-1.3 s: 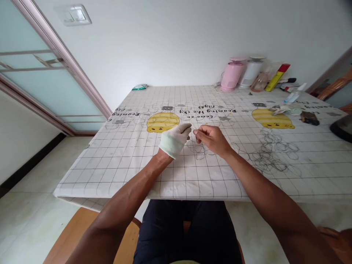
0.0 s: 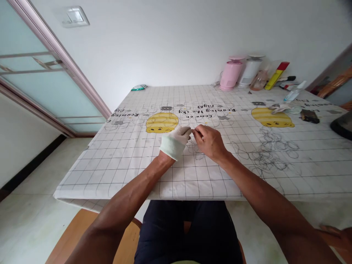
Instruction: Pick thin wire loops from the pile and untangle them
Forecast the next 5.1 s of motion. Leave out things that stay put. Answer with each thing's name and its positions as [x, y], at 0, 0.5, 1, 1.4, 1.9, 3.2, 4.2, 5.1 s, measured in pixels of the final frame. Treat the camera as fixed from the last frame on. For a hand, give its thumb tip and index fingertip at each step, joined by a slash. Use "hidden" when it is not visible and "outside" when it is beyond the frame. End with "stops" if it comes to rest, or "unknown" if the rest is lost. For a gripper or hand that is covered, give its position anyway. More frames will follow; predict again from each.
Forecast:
left hand: [189, 130]/[192, 136] [189, 134]/[191, 141] [190, 130]/[193, 130] [188, 129]/[191, 128] [189, 128]/[192, 127] [199, 135]/[195, 144] [183, 131]/[180, 135] [187, 130]/[189, 127]
right hand: [194, 131]/[197, 138] [195, 132]/[197, 139] [196, 133]/[196, 126] [197, 131]/[192, 128] [197, 130]/[193, 127] [195, 132]/[195, 135] [198, 133]/[199, 137] [193, 135]/[191, 139]

